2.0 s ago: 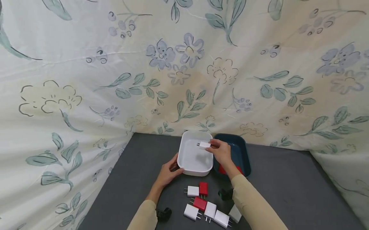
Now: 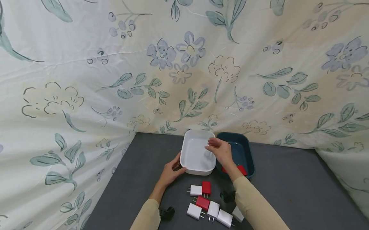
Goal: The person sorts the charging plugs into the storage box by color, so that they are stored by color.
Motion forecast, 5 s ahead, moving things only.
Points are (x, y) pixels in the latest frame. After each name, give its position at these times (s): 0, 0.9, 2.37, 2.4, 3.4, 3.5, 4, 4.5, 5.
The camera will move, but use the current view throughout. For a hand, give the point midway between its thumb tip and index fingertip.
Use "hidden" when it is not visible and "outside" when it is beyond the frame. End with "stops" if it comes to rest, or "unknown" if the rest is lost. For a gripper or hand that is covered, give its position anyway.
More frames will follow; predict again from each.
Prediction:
right hand: (208, 143) (206, 153) (207, 173) (207, 173) (208, 185) stops

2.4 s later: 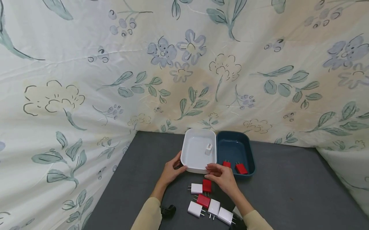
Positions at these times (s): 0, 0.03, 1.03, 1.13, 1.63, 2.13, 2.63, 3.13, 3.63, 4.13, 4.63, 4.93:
red charging plug: (207, 186) (207, 186) (207, 186) (207, 186) (207, 187) (207, 186) (207, 185) (207, 182) (208, 180) (210, 178) (213, 173) (216, 169)
right hand: (207, 171) (207, 172) (209, 183) (209, 185) (209, 187) (209, 187) (211, 185) (212, 181) (213, 180) (214, 178) (217, 172) (221, 168)

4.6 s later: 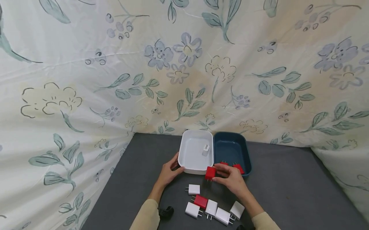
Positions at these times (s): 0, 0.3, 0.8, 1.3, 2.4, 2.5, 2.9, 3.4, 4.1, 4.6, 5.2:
red charging plug: (210, 172) (214, 169) (219, 163) (222, 158) (228, 149) (228, 149) (229, 147) (230, 146) (231, 142) (231, 140) (227, 151)
right hand: (214, 172) (218, 168) (223, 162) (227, 156) (233, 148) (233, 148) (234, 145) (236, 145) (237, 140) stops

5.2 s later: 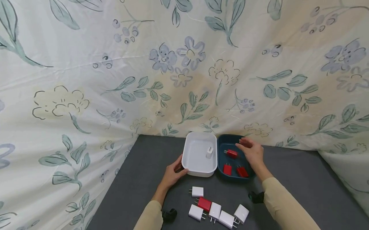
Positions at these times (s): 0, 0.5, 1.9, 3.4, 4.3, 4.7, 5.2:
right hand: (241, 141) (243, 145) (240, 158) (241, 182) (243, 198) (243, 203) (242, 207)

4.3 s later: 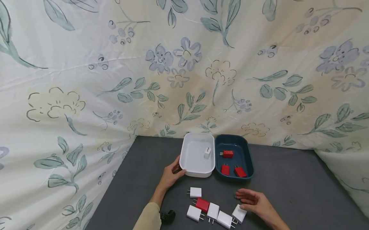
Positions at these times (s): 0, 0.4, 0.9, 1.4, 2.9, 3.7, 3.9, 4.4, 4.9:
white charging plug: (239, 213) (239, 213) (240, 213) (239, 210) (240, 202) (224, 191) (221, 189) (214, 181) (212, 173)
right hand: (240, 198) (241, 203) (240, 207) (241, 205) (244, 197) (228, 187) (225, 186) (218, 177) (216, 171)

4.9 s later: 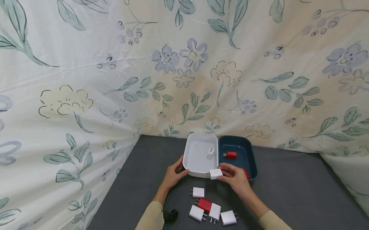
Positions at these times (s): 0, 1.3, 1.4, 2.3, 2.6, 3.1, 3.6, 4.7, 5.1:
white charging plug: (216, 174) (209, 155) (209, 153) (206, 145) (206, 143) (205, 142) (205, 167) stops
right hand: (220, 171) (214, 153) (213, 152) (210, 144) (211, 141) (209, 140) (213, 140) (214, 148) (214, 152)

